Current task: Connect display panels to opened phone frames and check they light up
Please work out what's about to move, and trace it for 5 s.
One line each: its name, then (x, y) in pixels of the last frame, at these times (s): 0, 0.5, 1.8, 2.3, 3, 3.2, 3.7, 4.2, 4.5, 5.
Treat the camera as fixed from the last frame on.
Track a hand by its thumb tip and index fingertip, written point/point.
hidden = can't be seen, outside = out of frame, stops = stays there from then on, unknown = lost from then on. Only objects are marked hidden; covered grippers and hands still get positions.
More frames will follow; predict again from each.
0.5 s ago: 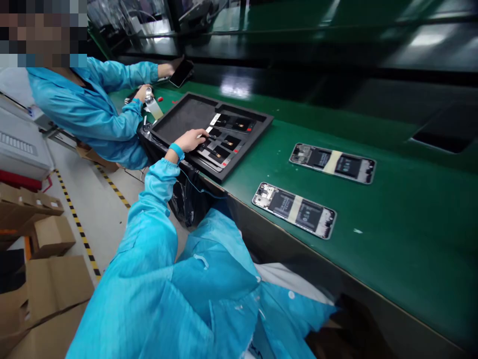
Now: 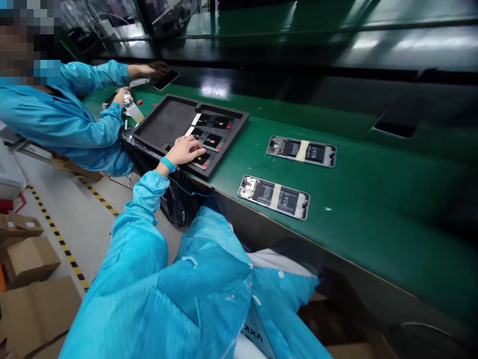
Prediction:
black phone display panel: (196, 156) outside (332, 209) (330, 213) (328, 211) (327, 211) (330, 213) (329, 206) stops
left hand: (203, 149)/(201, 149) (264, 179)/(271, 183) (278, 172)/(277, 176) (264, 177)/(265, 173) (251, 209)/(255, 179) (250, 208)/(256, 182) (250, 204)/(258, 190) (255, 211)/(267, 176) (260, 205)/(277, 185) (258, 206)/(274, 181)

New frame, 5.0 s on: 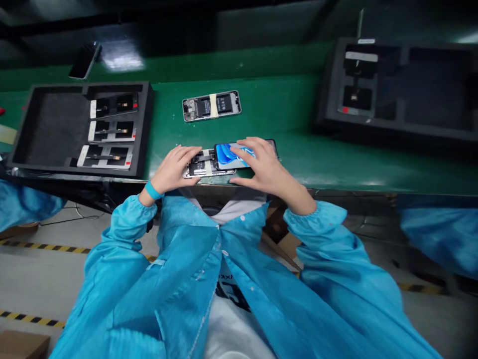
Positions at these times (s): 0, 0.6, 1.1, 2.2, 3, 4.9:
black phone display panel: (105, 157) (105, 157) (105, 157) (105, 157) (105, 149) (223, 190)
left hand: (199, 179)/(201, 149) (197, 179)/(196, 152) (196, 178)/(196, 152) (194, 155)/(192, 159) (80, 142)/(74, 139) (220, 163)/(237, 173)
right hand: (230, 181)/(228, 148) (249, 173)/(270, 131) (249, 174)/(278, 125) (247, 166)/(245, 151) (285, 115)/(301, 104) (237, 173)/(232, 175)

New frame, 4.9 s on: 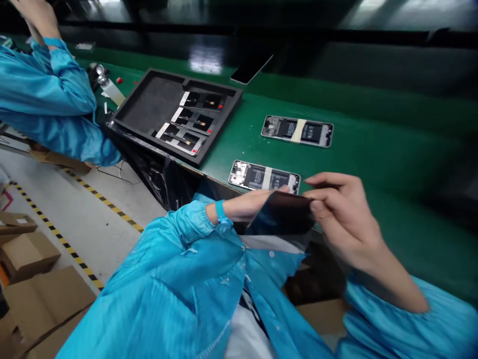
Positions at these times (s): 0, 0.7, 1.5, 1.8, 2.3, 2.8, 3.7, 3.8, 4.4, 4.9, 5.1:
black phone display panel: (280, 213) (310, 216) (315, 189) (319, 190) (319, 191) (320, 190) (313, 189) stops
left hand: (293, 186)/(303, 204) (290, 185)/(281, 185) (253, 163)/(251, 163) (240, 179)/(245, 168) (238, 180)/(247, 175) (237, 179)/(247, 166) (250, 191)/(267, 165) (251, 191)/(266, 165) (250, 190)/(265, 166) (250, 190)/(263, 168) (249, 189)/(259, 170)
right hand: (317, 203)/(305, 203) (343, 203)/(330, 206) (259, 172)/(252, 166) (257, 177)/(251, 175) (256, 177)/(251, 175) (254, 178)/(249, 173) (306, 208)/(322, 173) (305, 208)/(317, 177) (344, 221)/(381, 190) (344, 219)/(380, 188) (343, 219)/(376, 190)

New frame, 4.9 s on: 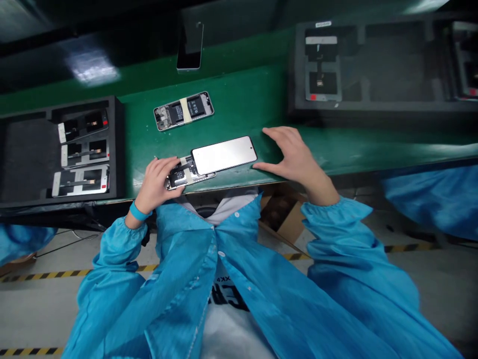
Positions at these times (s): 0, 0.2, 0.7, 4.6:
opened phone frame with taped battery: (190, 172) (191, 171) (189, 171) (182, 177)
left hand: (183, 186)/(180, 162) (182, 186)/(180, 165) (183, 185)/(177, 165) (186, 160)/(213, 155)

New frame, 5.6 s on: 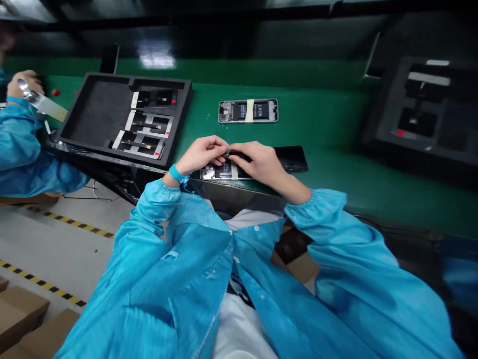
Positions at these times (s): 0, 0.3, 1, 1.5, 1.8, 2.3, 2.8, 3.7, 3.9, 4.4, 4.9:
left hand: (230, 148)/(226, 148) (208, 167)/(211, 158) (209, 175)/(217, 165) (212, 173)/(217, 163) (209, 173)/(216, 162) (215, 181)/(218, 151) (221, 182)/(230, 151) (209, 182)/(213, 165) (209, 183)/(214, 165) (209, 182)/(214, 161) (222, 179)/(232, 154)
right hand: (229, 158)/(223, 151) (226, 163)/(220, 163) (227, 165)/(222, 165) (227, 167)/(220, 167) (223, 166)/(216, 163) (241, 160)/(233, 151) (272, 179)/(265, 147) (277, 186)/(282, 146) (277, 185)/(287, 142) (280, 183)/(293, 138) (278, 184)/(296, 136)

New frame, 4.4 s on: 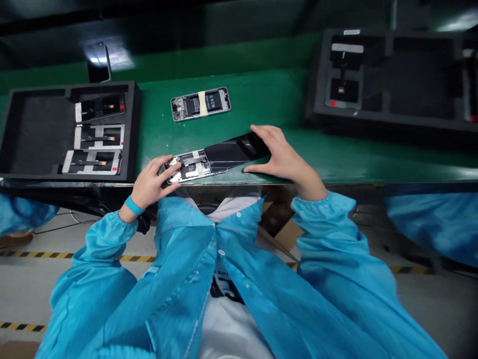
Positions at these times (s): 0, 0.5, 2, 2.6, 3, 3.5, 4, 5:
left hand: (179, 185)/(179, 163) (190, 179)/(193, 153) (191, 180)/(193, 155) (190, 182)/(186, 155) (180, 183)/(180, 168) (180, 184)/(181, 168) (193, 187)/(185, 156) (216, 171)/(223, 143)
right hand: (243, 172)/(246, 125) (242, 173)/(248, 123) (242, 172)/(245, 126) (242, 172)/(244, 128) (243, 172)/(245, 128) (242, 172)/(244, 129) (236, 174)/(234, 147) (259, 166)/(275, 128)

